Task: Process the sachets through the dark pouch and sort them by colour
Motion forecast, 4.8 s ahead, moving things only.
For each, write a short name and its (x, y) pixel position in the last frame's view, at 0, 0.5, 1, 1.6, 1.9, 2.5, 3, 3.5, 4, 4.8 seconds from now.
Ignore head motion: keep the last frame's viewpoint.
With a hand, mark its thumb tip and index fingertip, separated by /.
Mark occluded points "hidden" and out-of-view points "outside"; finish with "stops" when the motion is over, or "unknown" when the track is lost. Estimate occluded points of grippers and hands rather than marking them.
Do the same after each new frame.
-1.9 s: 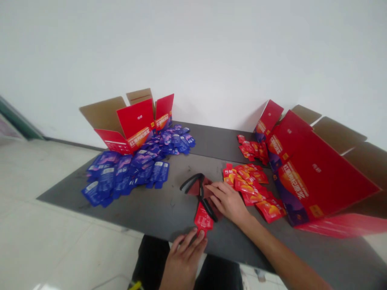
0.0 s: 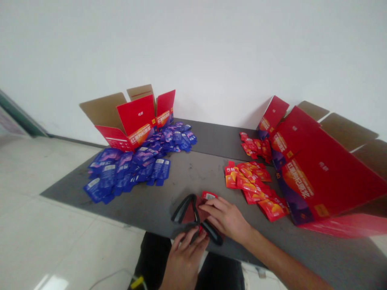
dark brown pouch with black edging: (195, 214) (224, 193) (242, 211) (241, 213) (215, 207) (192, 209) (192, 208) (194, 200) (190, 210) (201, 182)
red and orange sachet: (208, 200) (208, 208) (210, 202) (204, 208) (201, 213) (204, 192) (201, 204) (197, 217) (205, 193) (204, 208)
left hand: (196, 249)/(209, 240) (211, 233)/(211, 222) (208, 220)/(209, 203) (202, 228)/(203, 209) (207, 250)/(211, 234) (208, 246)/(208, 237) (208, 246)/(209, 237) (208, 247)/(210, 235) (209, 247)/(209, 238) (207, 245)/(210, 233)
right hand: (208, 215)/(199, 207) (235, 199)/(232, 187) (250, 221)/(249, 211) (248, 215)/(247, 207) (226, 211)/(221, 200) (205, 209)/(196, 201) (205, 208)/(195, 200) (205, 203)/(196, 194) (203, 211)/(193, 203) (209, 188)/(204, 181)

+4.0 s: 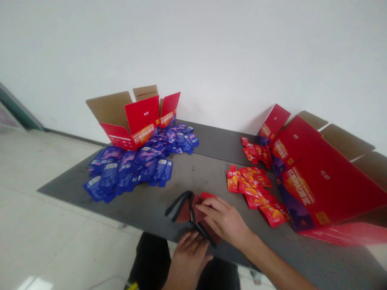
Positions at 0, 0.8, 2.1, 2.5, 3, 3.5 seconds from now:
dark brown pouch with black edging: (193, 213) (203, 186) (190, 225) (202, 189) (204, 186) (206, 181)
red and orange sachet: (207, 197) (206, 211) (208, 202) (206, 214) (207, 213) (207, 210)
right hand: (207, 215)/(197, 206) (212, 191)/(206, 184) (206, 223)/(197, 215) (212, 195)/(205, 186) (213, 193)/(206, 184) (214, 187)/(209, 179)

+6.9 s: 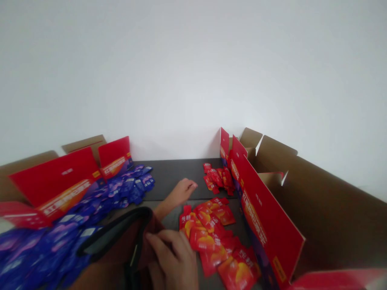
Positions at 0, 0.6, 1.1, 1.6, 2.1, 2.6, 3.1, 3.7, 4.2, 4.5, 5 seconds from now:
dark brown pouch with black edging: (126, 246) outside (95, 288) (133, 256) (150, 233) (140, 253) outside outside outside outside outside
red and orange sachet: (186, 223) (184, 229) (183, 233) (120, 263) outside outside outside outside outside outside outside
right hand: (154, 253)/(147, 234) outside/(111, 279) (132, 289)/(116, 271) (157, 260)/(148, 242) (168, 243)/(162, 226) (156, 257)/(151, 240) outside outside/(117, 288) outside/(116, 286) outside outside

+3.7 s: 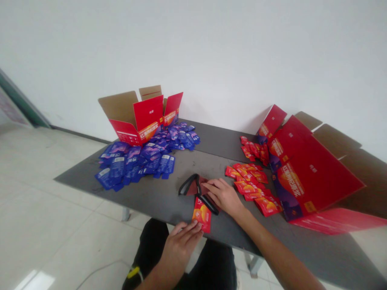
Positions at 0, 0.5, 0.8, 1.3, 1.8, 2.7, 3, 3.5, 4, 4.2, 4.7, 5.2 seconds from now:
dark brown pouch with black edging: (198, 189) (199, 189) (192, 213) (192, 213) (191, 210) (190, 222) (198, 187) (194, 202) (190, 219) (198, 187) (226, 177) (229, 175)
red and orange sachet: (202, 216) (202, 215) (205, 196) (206, 196) (206, 194) (204, 200) (204, 212) (201, 218) (204, 200) (205, 213) (207, 216) (209, 206)
left hand: (196, 238)/(205, 232) (196, 239)/(204, 234) (194, 237)/(203, 235) (193, 237)/(203, 236) (194, 236)/(202, 237) (194, 234)/(199, 242) (196, 234)/(204, 234) (197, 236)/(204, 234) (190, 234)/(198, 241) (197, 236)/(204, 236) (210, 196)/(203, 185) (212, 190)/(210, 191)
right hand: (209, 194)/(202, 186) (209, 193)/(203, 185) (203, 214)/(196, 206) (203, 215)/(196, 206) (202, 211)/(196, 203) (203, 223)/(196, 214) (207, 191)/(203, 184) (203, 204)/(199, 196) (200, 222)/(194, 213) (207, 190)/(203, 185) (235, 183)/(234, 174) (239, 182)/(237, 175)

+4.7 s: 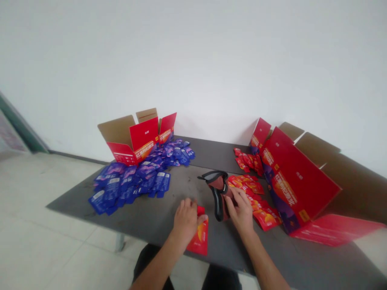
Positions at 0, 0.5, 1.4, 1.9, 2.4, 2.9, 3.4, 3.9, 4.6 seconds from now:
dark brown pouch with black edging: (218, 190) (222, 188) (217, 185) (218, 189) (209, 208) (208, 202) (207, 204) (205, 206) (220, 185)
red and orange sachet: (200, 234) (199, 223) (209, 202) (213, 211) (216, 199) (210, 217) (210, 219) (217, 198) (213, 211)
left hand: (205, 212)/(198, 201) (207, 205)/(206, 206) (212, 220)/(214, 219) (211, 231)/(215, 225) (209, 241)/(211, 230) (208, 241)/(212, 231) (208, 238)/(212, 229) (208, 241)/(212, 231) (218, 236)/(214, 225)
right hand: (228, 196)/(226, 187) (232, 194)/(229, 187) (226, 189)/(222, 180) (229, 195)/(225, 185) (218, 209)/(212, 201) (217, 204)/(212, 197) (216, 206)/(210, 199) (215, 208)/(209, 201) (231, 193)/(228, 183)

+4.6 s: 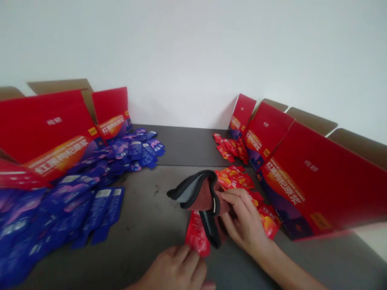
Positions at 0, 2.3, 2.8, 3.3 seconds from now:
dark brown pouch with black edging: (204, 200) hidden hidden (212, 201)
red and orange sachet: (197, 234) (240, 146) hidden hidden
left hand: (208, 282)/(200, 262) (248, 146)/(246, 147) unknown

